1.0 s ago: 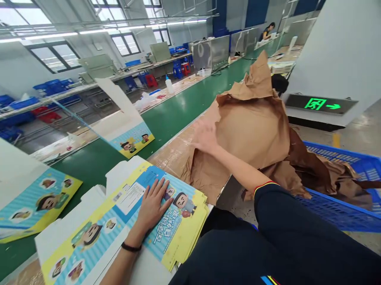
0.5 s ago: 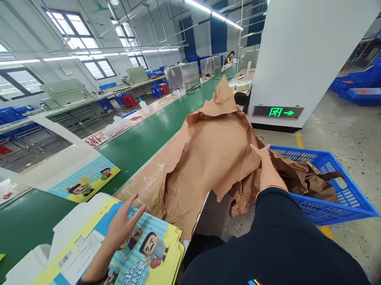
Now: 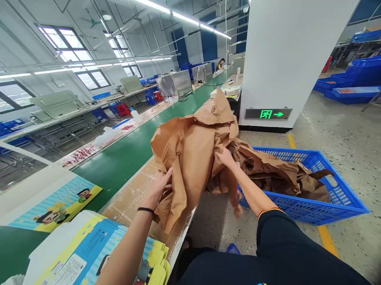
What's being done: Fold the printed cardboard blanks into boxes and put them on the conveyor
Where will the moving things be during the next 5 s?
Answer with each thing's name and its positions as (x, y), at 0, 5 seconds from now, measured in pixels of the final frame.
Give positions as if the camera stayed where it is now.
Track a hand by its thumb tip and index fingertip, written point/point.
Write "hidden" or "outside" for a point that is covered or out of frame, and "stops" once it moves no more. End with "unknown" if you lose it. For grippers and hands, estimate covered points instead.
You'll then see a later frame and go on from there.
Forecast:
stack of flat printed cardboard blanks: (95, 257) outside
blue and yellow printed cardboard box: (95, 257) outside
left hand: (174, 167)/(173, 171) (127, 242)/(125, 226)

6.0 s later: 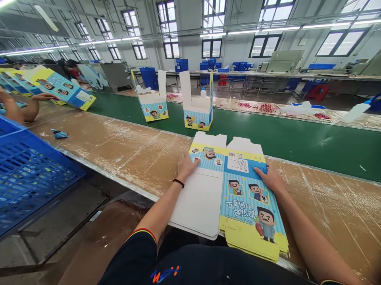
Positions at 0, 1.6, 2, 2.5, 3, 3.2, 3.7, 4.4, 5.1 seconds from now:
stack of flat printed cardboard blanks: (225, 190) (225, 216) stops
blue and yellow printed cardboard box: (225, 188) (208, 132) (217, 128) (222, 160) (227, 174) (227, 175) (227, 173) (223, 171) (193, 181)
left hand: (198, 160)/(190, 155) (174, 110)/(163, 100) (192, 95)/(185, 108) (197, 122)/(200, 123) (214, 144)/(196, 153) (216, 159)/(205, 159) (200, 173)/(213, 159) (204, 168)/(199, 142) (155, 168)/(149, 141)
right hand: (254, 167)/(259, 165) (234, 171)/(247, 124) (243, 162)/(279, 115) (291, 169)/(259, 147) (242, 146)/(234, 153) (231, 155)/(228, 153) (250, 175)/(256, 135) (246, 167)/(247, 140) (247, 154)/(243, 155)

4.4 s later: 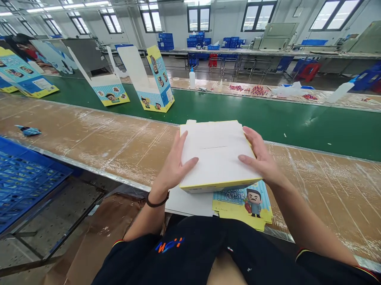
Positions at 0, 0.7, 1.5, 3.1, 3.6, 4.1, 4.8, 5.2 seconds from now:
blue and yellow printed cardboard box: (215, 158) (187, 171) (302, 99) (267, 88) stops
blue and yellow printed cardboard box: hidden hidden (211, 176) (205, 47) (194, 139) (210, 152) (213, 172) (209, 178)
left hand: (196, 157)/(189, 131) (144, 161)/(133, 133) (182, 165)/(176, 156) (82, 27)/(97, 18) (145, 104)/(142, 102) (194, 118)/(185, 127) (161, 156)/(171, 165) (200, 146)/(178, 157)
right hand: (237, 153)/(238, 126) (238, 139)/(234, 140) (283, 114)/(280, 114) unknown

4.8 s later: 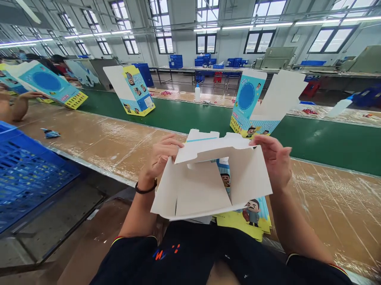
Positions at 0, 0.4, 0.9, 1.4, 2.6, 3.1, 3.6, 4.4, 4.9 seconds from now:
blue and yellow printed cardboard box: (211, 176) (208, 183) (208, 196) (208, 185) hidden (146, 171) (116, 111) (155, 99) (131, 96)
left hand: (166, 158)/(173, 169) (201, 152)/(180, 162) (188, 182)/(188, 186) (181, 190)/(188, 162) unknown
right hand: (295, 145)/(257, 141) (240, 150)/(217, 167) (225, 194)/(213, 187) (231, 194)/(218, 176) (208, 140)/(210, 124) (171, 164)/(172, 151) (213, 169)/(209, 163) (234, 183)/(231, 182) (240, 183)/(238, 181)

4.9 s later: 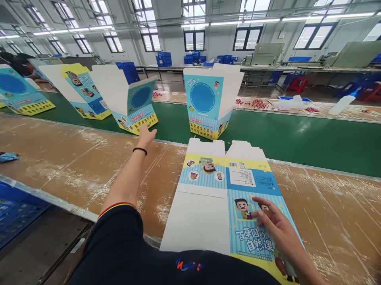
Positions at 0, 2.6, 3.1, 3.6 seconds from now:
blue and yellow printed cardboard box: (228, 204) (226, 171) (227, 199) (249, 207)

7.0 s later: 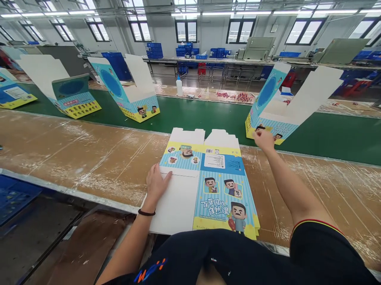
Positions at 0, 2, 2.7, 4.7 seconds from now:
blue and yellow printed cardboard box: (199, 182) (177, 144) (189, 179) (173, 181)
left hand: (169, 171)/(161, 164) (144, 80)/(148, 89) unknown
right hand: (250, 134)/(252, 136) (200, 182)/(251, 102) (275, 156)/(242, 155) (201, 168)/(197, 174)

